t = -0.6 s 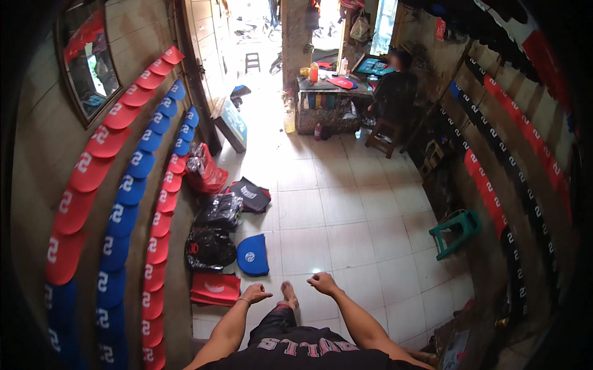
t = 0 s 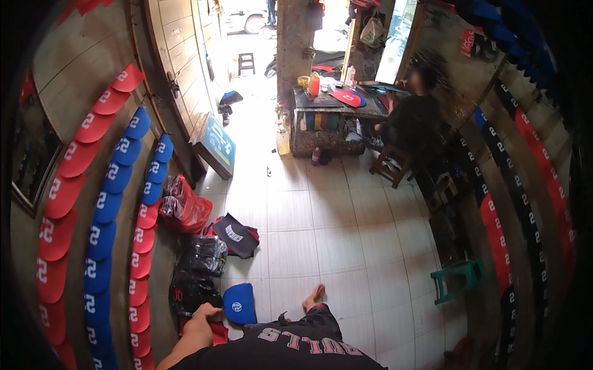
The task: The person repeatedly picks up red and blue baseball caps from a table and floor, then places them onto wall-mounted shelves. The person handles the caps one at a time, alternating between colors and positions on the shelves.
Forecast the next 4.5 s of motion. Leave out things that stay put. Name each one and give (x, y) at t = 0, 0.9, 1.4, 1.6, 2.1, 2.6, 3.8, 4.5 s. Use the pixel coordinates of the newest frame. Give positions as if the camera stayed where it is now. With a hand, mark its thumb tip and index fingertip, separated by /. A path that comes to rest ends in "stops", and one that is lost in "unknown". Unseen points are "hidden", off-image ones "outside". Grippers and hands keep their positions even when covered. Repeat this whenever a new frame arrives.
red cap panel with white 23: (347, 97) (347, 97) (347, 97) (347, 97) (347, 98) (348, 68) (322, 76) (326, 84)
red cap panel with white 23: hidden hidden hidden hidden hidden (380, 69) (380, 69) (363, 84)
left hand: (223, 310)/(213, 310) (318, 119)/(310, 128) (325, 93)/(318, 98) (330, 90)/(324, 95) (337, 82)/(331, 86) (326, 76)/(329, 81) (312, 76)/(311, 79) (312, 85)/(311, 87)
right hand: (376, 352)/(376, 360) (334, 113)/(338, 125) (332, 91)/(334, 101) (339, 90)/(340, 99) (354, 116)/(353, 119) (346, 75)/(346, 75) (345, 114)/(344, 116) (360, 121)/(359, 123)

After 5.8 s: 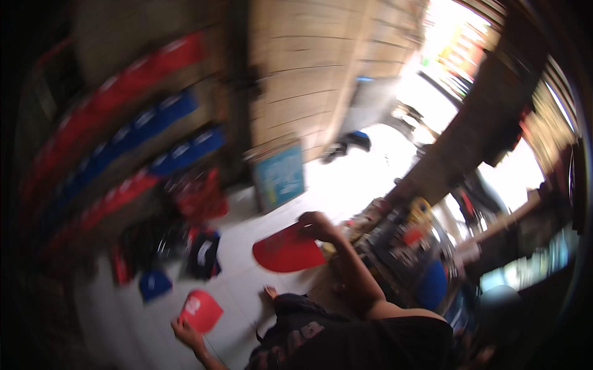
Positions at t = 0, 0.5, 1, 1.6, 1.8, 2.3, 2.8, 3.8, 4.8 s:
red cap panel with white 23: (200, 311) (167, 346) (135, 358) (78, 330) (65, 323) (46, 303) (37, 281) hidden hidden
red cap panel with white 23: (288, 250) (191, 245) (69, 268) (39, 267) hidden hidden hidden hidden hidden
left hand: (184, 316)/(180, 316) (149, 351)/(151, 353) (119, 366)/(122, 367) (64, 336)/(67, 337) (52, 326)/(55, 328) unknown
right hand: (302, 230)/(303, 226) (216, 222)/(220, 221) (102, 251)/(102, 251) (55, 256)/(56, 256) (32, 241)/(33, 241) unknown

